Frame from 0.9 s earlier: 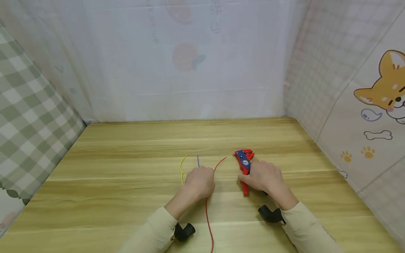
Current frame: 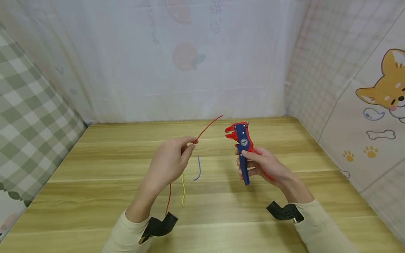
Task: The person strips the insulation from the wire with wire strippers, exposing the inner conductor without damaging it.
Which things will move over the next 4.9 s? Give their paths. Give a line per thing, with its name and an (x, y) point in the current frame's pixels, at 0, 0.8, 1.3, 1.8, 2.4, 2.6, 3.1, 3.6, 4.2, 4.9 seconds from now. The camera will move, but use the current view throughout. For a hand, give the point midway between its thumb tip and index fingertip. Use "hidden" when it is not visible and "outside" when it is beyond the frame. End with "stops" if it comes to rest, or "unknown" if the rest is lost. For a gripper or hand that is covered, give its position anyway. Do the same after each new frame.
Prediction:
red and blue wire stripper: (245, 147) (245, 151) (243, 151) (244, 152) (244, 152) (244, 152) (237, 155) (236, 157) (235, 158) (240, 154)
long red wire: (177, 163) (189, 141) (190, 144) (191, 146) (191, 147) (191, 147) (192, 152) stops
left hand: (200, 147) (192, 145) (195, 148) (197, 150) (197, 151) (197, 152) (199, 155) (197, 157) stops
right hand: (243, 153) (237, 160) (237, 161) (236, 161) (237, 161) (237, 161) (232, 166) (230, 168) (230, 167) (235, 164)

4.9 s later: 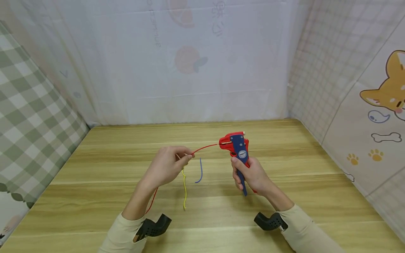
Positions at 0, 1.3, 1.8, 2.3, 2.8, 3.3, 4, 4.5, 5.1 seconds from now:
red and blue wire stripper: (242, 157) (241, 159) (238, 162) (238, 162) (240, 158) (252, 149) (249, 150) (247, 151) (244, 153)
long red wire: (191, 154) (186, 152) (188, 155) (189, 155) (190, 155) (182, 183) (209, 204) (206, 208) (208, 208)
left hand: (196, 158) (190, 157) (193, 161) (193, 161) (194, 161) (201, 161) (212, 176) stops
right hand: (237, 167) (235, 169) (233, 172) (234, 171) (235, 167) (246, 155) (243, 156) (241, 157) (238, 159)

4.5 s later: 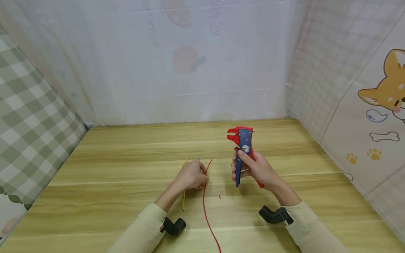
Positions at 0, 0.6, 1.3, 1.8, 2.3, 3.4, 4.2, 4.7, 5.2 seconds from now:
red and blue wire stripper: (245, 151) (242, 153) (241, 154) (240, 155) (237, 157) (241, 151) (235, 150) (236, 151) (237, 154)
short blue wire: (199, 160) (199, 160) (199, 160) (201, 170) (202, 169) (197, 157) (198, 153) (194, 152) (196, 150)
left hand: (209, 179) (209, 177) (201, 171) (200, 176) (199, 175) (198, 163) (199, 159) (199, 156) (199, 152)
right hand: (239, 157) (237, 159) (236, 159) (235, 160) (233, 162) (234, 160) (234, 159) (232, 162) (234, 166)

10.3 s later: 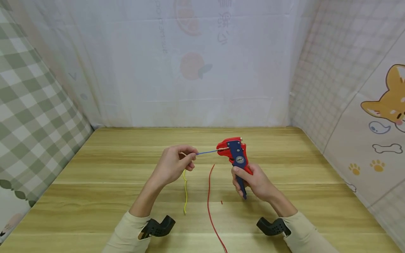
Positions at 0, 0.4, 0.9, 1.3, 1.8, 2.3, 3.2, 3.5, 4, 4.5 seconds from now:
red and blue wire stripper: (239, 162) (247, 157) (244, 159) (241, 160) (241, 160) (240, 161) stops
short blue wire: (202, 153) (200, 158) (194, 164) (196, 169) (198, 173) stops
yellow wire: (185, 187) (185, 187) (185, 187) (185, 187) (185, 187) (185, 187) (184, 185) (178, 183) (187, 162) (191, 155)
left hand: (201, 156) (199, 160) (197, 167) (200, 173) (202, 177) (201, 176) (183, 178) (182, 177) (192, 163) (201, 155)
right hand: (239, 175) (242, 167) (240, 168) (238, 170) (237, 171) (237, 171) (236, 172) stops

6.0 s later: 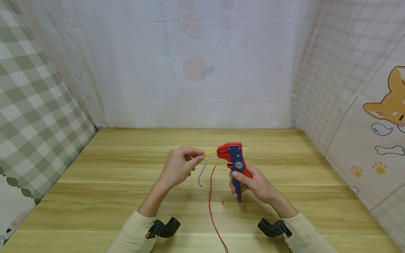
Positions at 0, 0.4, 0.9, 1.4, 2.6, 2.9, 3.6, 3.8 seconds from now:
red and blue wire stripper: hidden (239, 166) (240, 164) (243, 162) (245, 158) (245, 158) (241, 161) (240, 161)
yellow wire: hidden (202, 156) (201, 157) (202, 159) (191, 170) (191, 177) (191, 185) (191, 185)

